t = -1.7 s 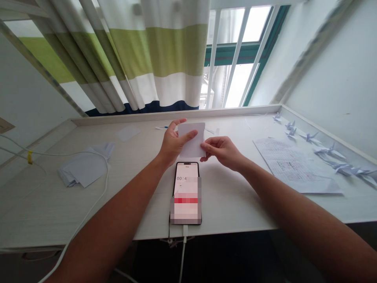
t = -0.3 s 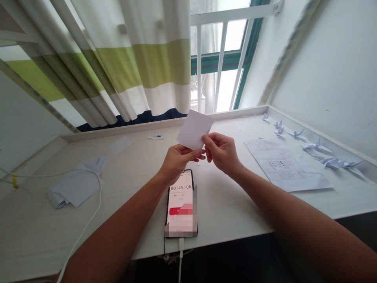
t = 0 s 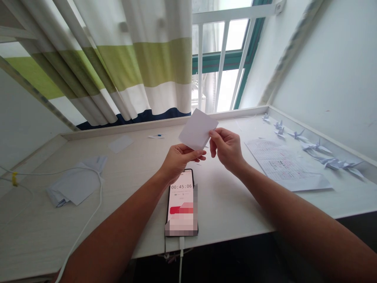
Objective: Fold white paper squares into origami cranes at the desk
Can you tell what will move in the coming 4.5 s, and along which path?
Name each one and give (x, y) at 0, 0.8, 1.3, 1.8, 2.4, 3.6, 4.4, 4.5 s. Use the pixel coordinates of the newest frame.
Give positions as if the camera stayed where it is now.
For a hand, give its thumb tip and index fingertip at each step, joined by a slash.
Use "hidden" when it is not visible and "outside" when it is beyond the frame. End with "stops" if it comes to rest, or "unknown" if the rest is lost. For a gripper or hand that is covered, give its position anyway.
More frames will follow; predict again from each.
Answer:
white paper square: (198, 130) (199, 131) (200, 128) (199, 131) (199, 128) (200, 147) stops
left hand: (207, 150)/(204, 148) (205, 150)/(203, 149) (205, 150)/(204, 149) (205, 152)/(204, 150) (201, 145)/(203, 145) (183, 136)/(184, 142) (192, 139)/(189, 142) (191, 139)/(189, 141)
right hand: (207, 130)/(209, 141) (213, 125)/(214, 138) (198, 144)/(203, 151) (217, 122)/(220, 133) (204, 138)/(207, 145) (205, 140)/(202, 142) (203, 140)/(204, 135) (203, 140)/(205, 135)

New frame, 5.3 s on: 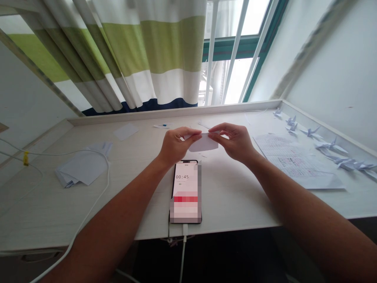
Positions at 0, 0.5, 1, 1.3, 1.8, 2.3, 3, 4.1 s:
right hand: (208, 133)/(208, 133) (206, 137)/(206, 137) (208, 136)/(207, 139) (208, 135)/(207, 138) (209, 134)/(211, 128) (212, 130)/(214, 127) (213, 129)/(213, 127) (214, 127)/(214, 126)

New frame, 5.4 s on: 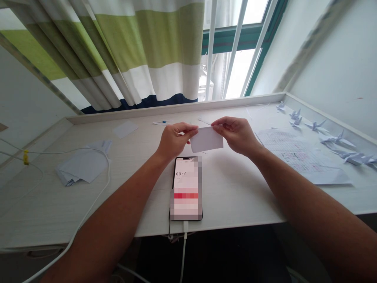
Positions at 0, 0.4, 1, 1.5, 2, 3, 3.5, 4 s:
left hand: (200, 131)/(200, 128) (200, 133)/(199, 130) (198, 131)/(197, 136) (201, 134)/(200, 139) (201, 134)/(201, 135) (200, 131)/(195, 125) stops
right hand: (212, 126)/(211, 128) (210, 127)/(210, 129) (210, 129)/(208, 128) (208, 133)/(206, 138) (209, 132)/(205, 132) (209, 130)/(208, 123) stops

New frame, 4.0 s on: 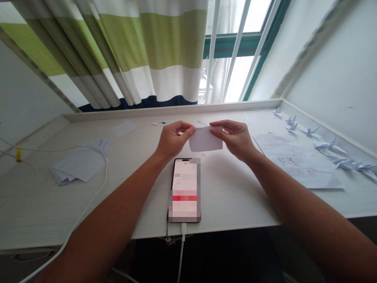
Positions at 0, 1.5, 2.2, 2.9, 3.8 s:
white paper square: (206, 139) (206, 146) (210, 127) (210, 114) (204, 116)
left hand: (198, 128)/(196, 129) (204, 135)/(204, 139) (202, 136)/(205, 134) (211, 134)/(207, 130) (203, 129)/(203, 134)
right hand: (209, 130)/(210, 125) (205, 134)/(205, 138) (203, 132)/(199, 137) (212, 124)/(208, 133) (212, 125)/(211, 130)

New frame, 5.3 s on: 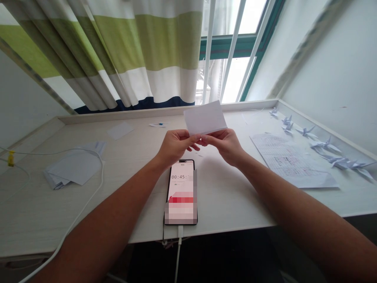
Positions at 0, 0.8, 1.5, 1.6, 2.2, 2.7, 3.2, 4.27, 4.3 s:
white paper square: (206, 119) (207, 117) (210, 118) (208, 116) (191, 110) (208, 119) (208, 115) (203, 116) (201, 115)
left hand: (203, 133)/(201, 138) (203, 133)/(202, 140) (205, 133)/(201, 142) (204, 133)/(200, 141) (189, 123)/(188, 131) (206, 133)/(204, 141) (210, 136)/(204, 145) (204, 133)/(203, 144) (203, 133)/(202, 144)
right hand: (200, 138)/(199, 136) (202, 133)/(200, 135) (201, 135)/(200, 136) (203, 133)/(204, 135) (226, 117)/(227, 119) (200, 136)/(201, 136) (202, 136)/(204, 138) (230, 111)/(229, 117) (234, 109)/(232, 113)

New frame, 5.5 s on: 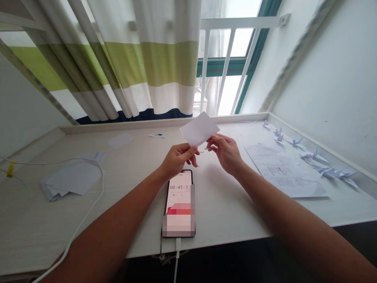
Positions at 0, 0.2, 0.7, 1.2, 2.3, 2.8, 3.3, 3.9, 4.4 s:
white paper square: (200, 130) (204, 130) (205, 129) (200, 127) (206, 131) (196, 131) (193, 136) (199, 129) (202, 129)
left hand: (200, 146)/(199, 156) (201, 148)/(201, 155) (202, 148)/(201, 157) (198, 145)/(200, 153) (206, 149)/(206, 159) (200, 145)/(200, 156) (201, 145)/(201, 154) (200, 145)/(201, 154) (203, 146)/(204, 156)
right hand: (210, 135)/(208, 142) (202, 143)/(199, 151) (214, 135)/(211, 146) (204, 141)/(198, 146) (214, 133)/(207, 139) (202, 139)/(196, 152) unknown

